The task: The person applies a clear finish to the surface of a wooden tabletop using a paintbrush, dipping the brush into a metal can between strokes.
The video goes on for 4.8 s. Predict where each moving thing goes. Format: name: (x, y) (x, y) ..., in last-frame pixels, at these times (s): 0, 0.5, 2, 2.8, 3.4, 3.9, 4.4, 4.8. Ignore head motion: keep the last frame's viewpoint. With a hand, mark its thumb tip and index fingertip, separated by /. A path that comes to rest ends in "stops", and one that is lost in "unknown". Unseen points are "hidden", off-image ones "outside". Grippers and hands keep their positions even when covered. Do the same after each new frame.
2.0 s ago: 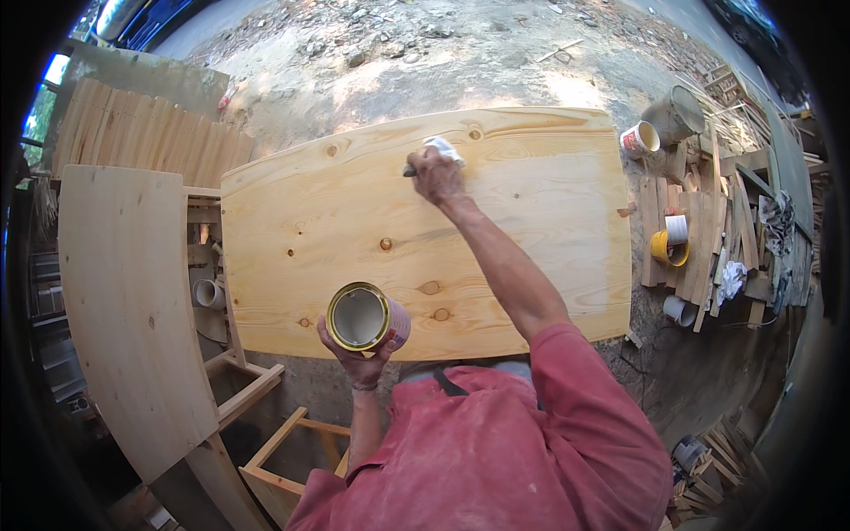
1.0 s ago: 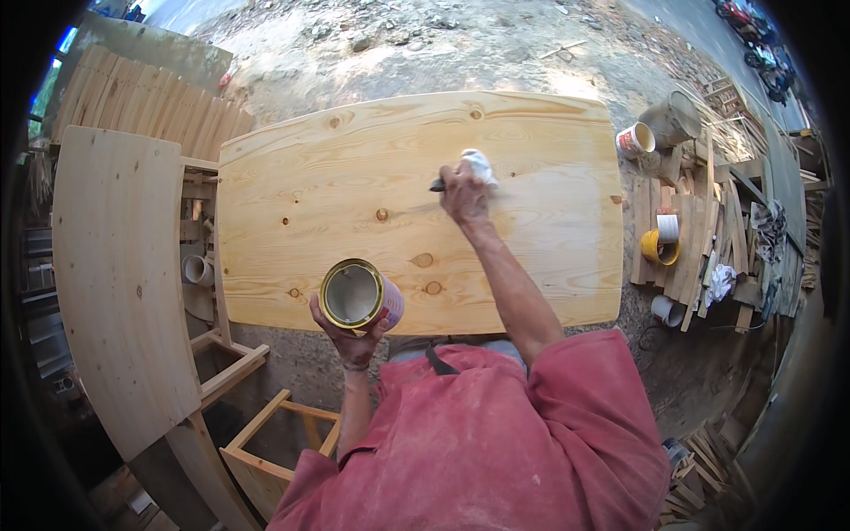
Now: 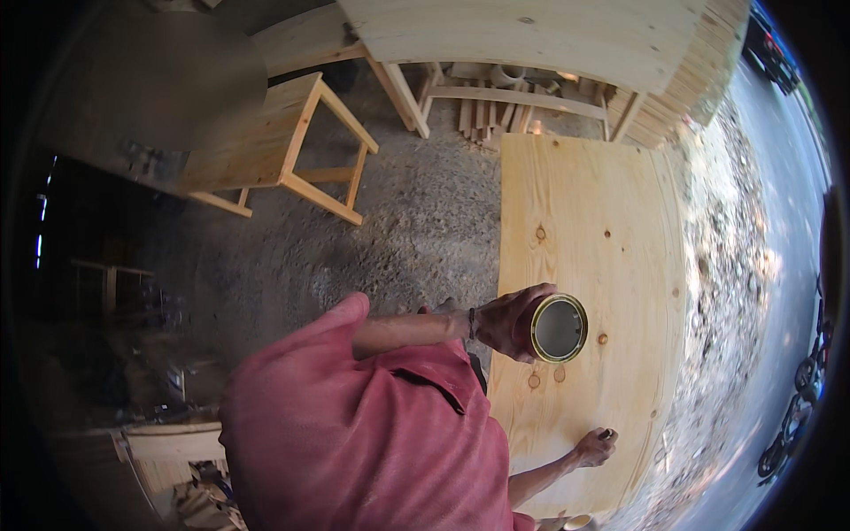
open metal can with gold rim: (551, 328) (546, 316) (562, 333) (578, 357) (576, 399) (549, 435) (549, 432) (566, 413)
paintbrush with dark handle: (604, 437) (599, 430) (540, 510) (555, 490) (585, 470) (560, 465) (548, 485) (533, 487)
left hand: (532, 360)/(557, 292) (531, 345)/(546, 282) (534, 358)/(574, 291) (546, 385)/(590, 324) (540, 410)/(603, 378) (513, 429)/(582, 419) (515, 425)/(583, 418) (528, 415)/(595, 387)
right hand: (605, 431)/(608, 432) (609, 445)/(606, 443) (541, 522)/(539, 522) (558, 505)/(559, 506) (563, 496)/(572, 507) (559, 462)/(564, 466) (541, 499)/(549, 508) (519, 509)/(521, 510)

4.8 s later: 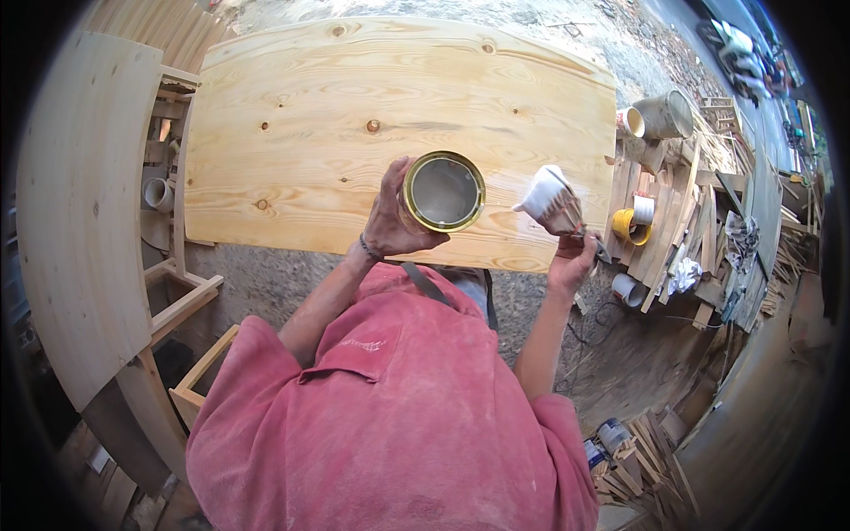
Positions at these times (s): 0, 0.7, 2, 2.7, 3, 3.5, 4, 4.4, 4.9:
open metal can with gold rim: (442, 192) (352, 182) (362, 186) (348, 214) (351, 282) (347, 379) (316, 417) (311, 429) (307, 465)
paintbrush with dark handle: (562, 212) (555, 191) (494, 215) (481, 243) (613, 248) (598, 263) (610, 249) (609, 246) (385, 289)
left hand: (443, 236)/(404, 159) (375, 217)/(310, 160) (379, 222)/(317, 160) (367, 247)/(299, 196) (374, 309)/(299, 271) (368, 394)/(303, 382) (331, 426)/(282, 424) (333, 433)/(290, 434) (333, 468)/(296, 467)
right hand: (588, 233)/(591, 229) (542, 197)/(542, 194) (504, 214)/(505, 212) (498, 247)/(502, 246) (623, 246)/(627, 246) (611, 263)/(610, 262) (624, 251)/(629, 259) (598, 223)/(613, 219) (405, 296)/(396, 283)

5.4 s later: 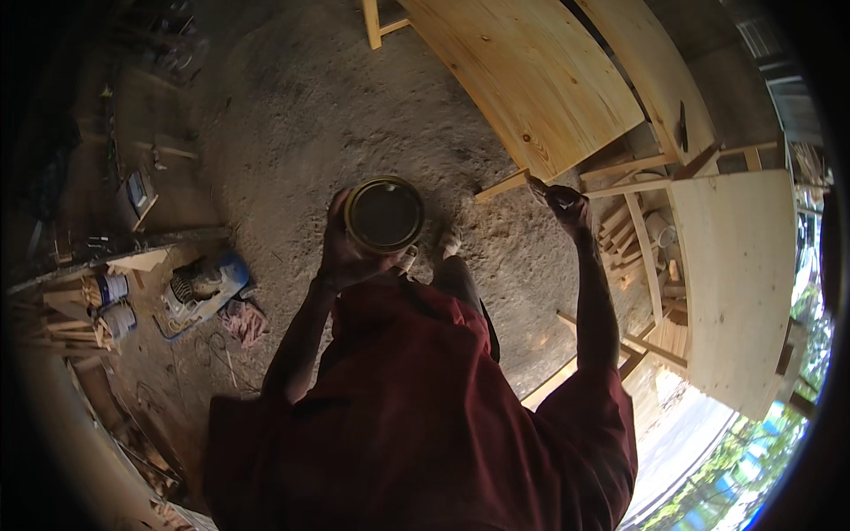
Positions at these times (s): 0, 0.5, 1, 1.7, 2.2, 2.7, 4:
open metal can with gold rim: (384, 218) (317, 214) (293, 124) (274, 84) (278, 60) (265, 12) outside
paintbrush with dark handle: (549, 194) (499, 105) (531, 152) (460, 52) (476, 69) outside outside
left hand: (398, 256)/(352, 187) (342, 226)/(273, 232) (315, 133)/(250, 132) (292, 88)/(237, 96) (292, 54)/(243, 77) (279, 16)/(235, 18) outside
right hand: (549, 194)/(551, 191) (493, 100)/(498, 91) (535, 158)/(540, 157) (452, 47)/(459, 46) (481, 72)/(473, 67) outside outside

